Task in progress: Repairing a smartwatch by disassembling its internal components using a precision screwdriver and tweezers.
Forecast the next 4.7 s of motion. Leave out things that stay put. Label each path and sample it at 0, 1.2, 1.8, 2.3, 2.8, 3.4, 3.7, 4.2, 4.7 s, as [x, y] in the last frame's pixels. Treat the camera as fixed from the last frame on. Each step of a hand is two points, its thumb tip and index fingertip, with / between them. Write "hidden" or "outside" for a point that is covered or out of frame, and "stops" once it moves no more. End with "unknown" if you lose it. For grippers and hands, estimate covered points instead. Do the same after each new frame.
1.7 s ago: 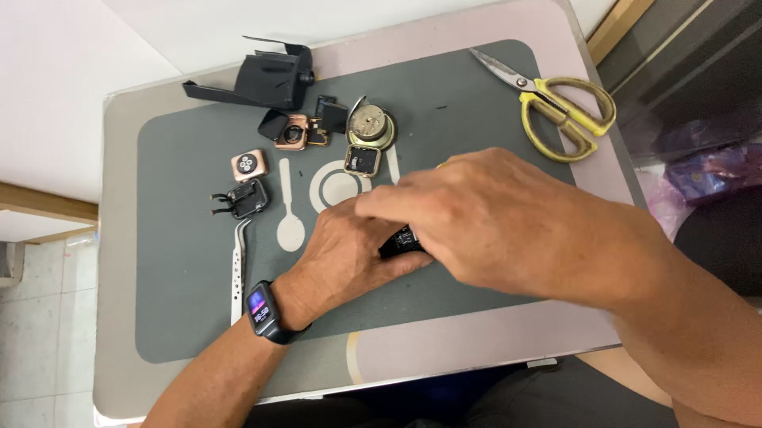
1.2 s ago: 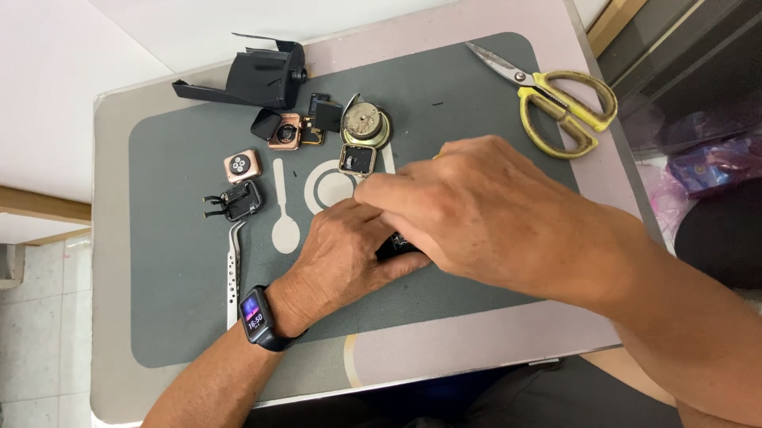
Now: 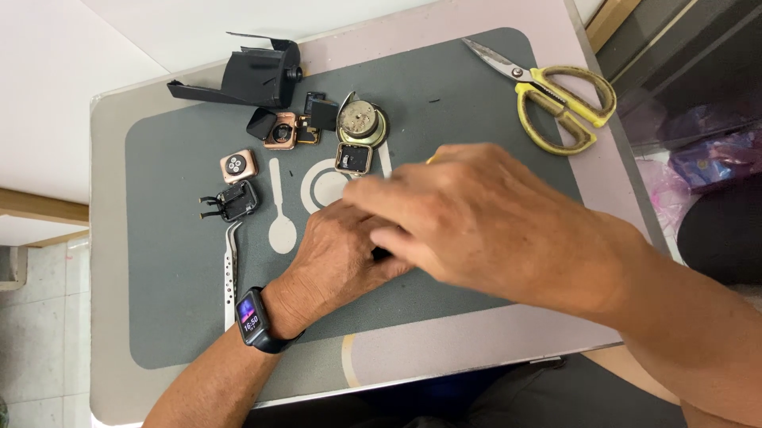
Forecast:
black opened smartwatch body: [382, 252] [394, 242] [397, 242] [400, 242] [396, 241] [396, 238] [399, 237] stops
left hand: [412, 248]/[393, 227] [419, 249]/[399, 221] [417, 250]/[392, 226] [425, 255]/[404, 220] [415, 248]/[395, 224] [413, 249]/[410, 211] [418, 252]/[411, 213] [422, 256]/[411, 208] [422, 256]/[412, 203]
right hand: [379, 217]/[362, 201] [427, 204]/[367, 201] [424, 232]/[348, 216] [390, 202]/[371, 195] [414, 229]/[342, 209] [406, 232]/[335, 189] [394, 224]/[339, 182] [409, 214]/[351, 184] [414, 205]/[361, 178]

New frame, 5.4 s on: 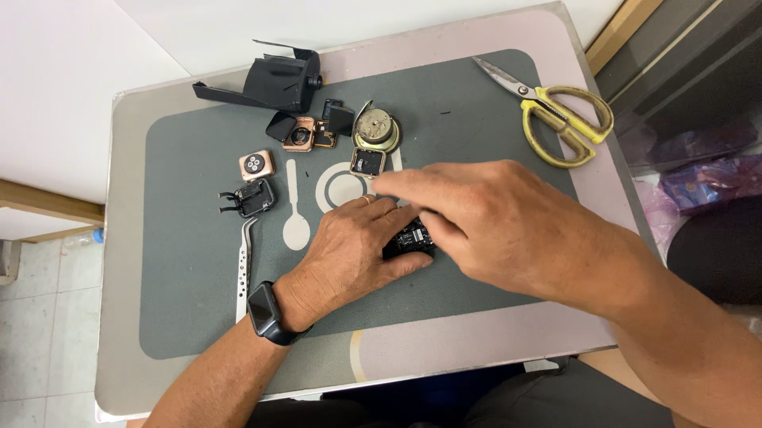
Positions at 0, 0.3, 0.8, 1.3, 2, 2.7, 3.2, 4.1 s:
black precision screwdriver: [434, 204] [435, 204] [436, 203] [437, 204] [454, 193] [454, 182] [532, 163] [535, 177]
left hand: [430, 258]/[424, 208] [430, 255]/[409, 224] [428, 258]/[418, 214] [427, 256]/[417, 214] [426, 256]/[414, 205] [402, 213]/[402, 205] [363, 116]/[372, 117] [421, 254]/[415, 215]
right hand: [429, 208]/[376, 180] [407, 198]/[382, 183] [423, 200]/[381, 171] [423, 200]/[381, 173] [438, 185]/[396, 167] [426, 187]/[396, 149] [513, 163]/[476, 135] [527, 177]/[504, 138]

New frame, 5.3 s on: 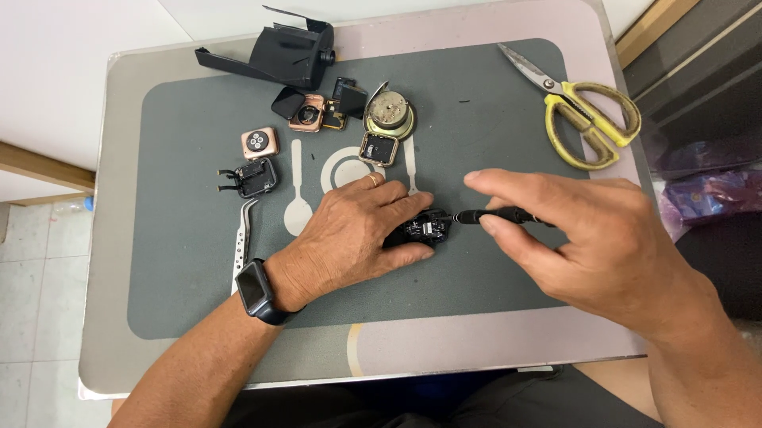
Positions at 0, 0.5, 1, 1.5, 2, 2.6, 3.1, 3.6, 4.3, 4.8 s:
black opened smartwatch body: [425, 227] [425, 227] [426, 228] [424, 228] [423, 227] [425, 223] [422, 225] [422, 223] [418, 216] [415, 205]
black precision screwdriver: [500, 215] [497, 216] [500, 215] [486, 226] [491, 219] [508, 227] [486, 246] [485, 243] [442, 226] [454, 222]
left hand: [431, 250]/[430, 199] [430, 250]/[430, 201] [430, 249]/[432, 202] [431, 249]/[431, 202] [431, 248]/[430, 202] [431, 246]/[433, 200] [424, 245]/[435, 194] [425, 247]/[429, 193] [425, 236]/[423, 186] [422, 223]/[412, 175]
right hand: [490, 214]/[479, 180] [487, 214]/[475, 183] [490, 213]/[479, 182] [471, 227]/[459, 197] [477, 219]/[465, 186] [499, 206]/[475, 189] [473, 217]/[456, 208] [467, 214]/[453, 204] [435, 221]/[432, 204] [435, 204]/[410, 188]

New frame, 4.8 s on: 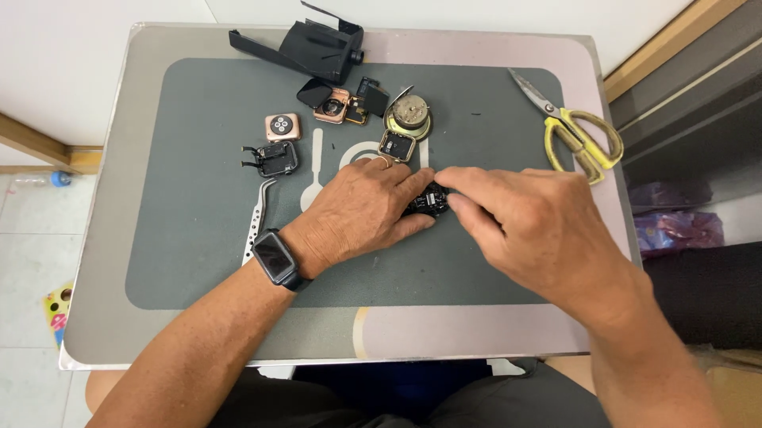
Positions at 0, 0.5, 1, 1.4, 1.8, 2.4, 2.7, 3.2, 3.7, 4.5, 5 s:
black precision screwdriver: [478, 211] [489, 209] [503, 219] [494, 223] [488, 213] [481, 199] [491, 211] [493, 203] stops
left hand: [432, 219]/[427, 173] [428, 220]/[429, 173] [417, 197]/[425, 180] [427, 193]/[395, 214] [420, 201]/[428, 204] [418, 193]/[402, 211] [422, 195]/[427, 207] stops
right hand: [460, 195]/[441, 178] [483, 200]/[465, 169] [497, 200]/[489, 178] [497, 214]/[465, 184] [486, 203]/[452, 193] [487, 205]/[473, 178] [484, 206]/[467, 184] [486, 192]/[478, 173] [477, 198]/[470, 175] [487, 203]/[469, 176] [479, 201]/[475, 172]

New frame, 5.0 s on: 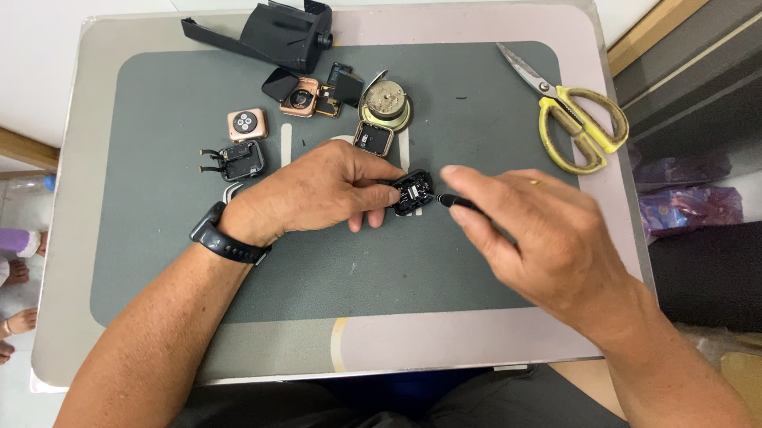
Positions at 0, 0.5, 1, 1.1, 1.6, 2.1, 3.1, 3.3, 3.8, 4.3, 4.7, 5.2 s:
black precision screwdriver: [469, 207] [473, 210] [467, 212] [469, 211] [474, 217] [471, 212] [475, 211] [476, 212] [481, 210] [483, 206] [475, 170] [459, 185]
right hand: [460, 206]/[453, 176] [471, 194]/[456, 181] [467, 200]/[450, 182] [471, 200]/[451, 174] [469, 202]/[460, 192] [475, 202]/[458, 179] [468, 200]/[459, 183] [470, 200]/[461, 190] [475, 199]/[466, 193] [462, 192]/[460, 182] [442, 163]/[438, 145] [466, 191]/[421, 148]

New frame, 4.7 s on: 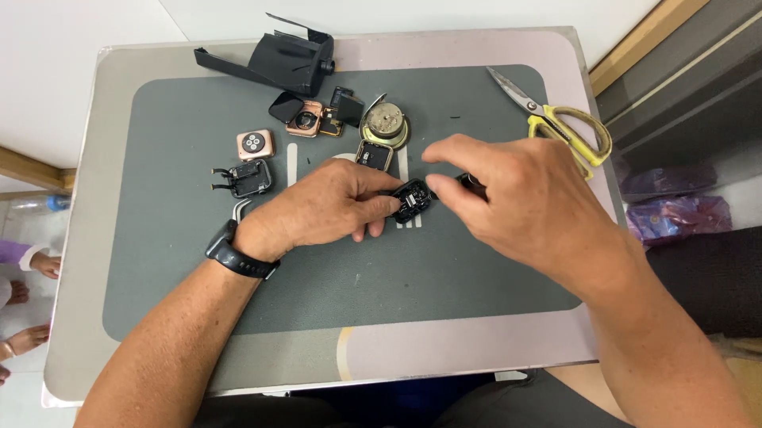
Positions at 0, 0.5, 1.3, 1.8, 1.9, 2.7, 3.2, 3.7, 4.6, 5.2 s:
black opened smartwatch body: [411, 201] [408, 198] [412, 220] [413, 219] [415, 221] [432, 222] [417, 226] [429, 213] [416, 213] [414, 214]
black precision screwdriver: [469, 183] [454, 197] [457, 219] [446, 220] [444, 220] [478, 232] [466, 226] [457, 221] stops
left hand: [399, 203]/[404, 219] [395, 199]/[402, 218] [401, 214]/[418, 223] [411, 247]/[417, 194] [413, 243]/[408, 214] [421, 241]/[453, 174] [420, 243]/[428, 192] [431, 232]/[424, 184] [419, 237]/[419, 181] [418, 236]/[419, 182]
right hand: [439, 177]/[434, 161] [461, 203]/[418, 164] [446, 218]/[427, 178] [456, 228]/[433, 204] [454, 217]/[437, 193] [484, 224]/[445, 185] [440, 202]/[481, 225] [466, 227]/[442, 200] [448, 222]/[436, 182] [463, 222]/[438, 188]

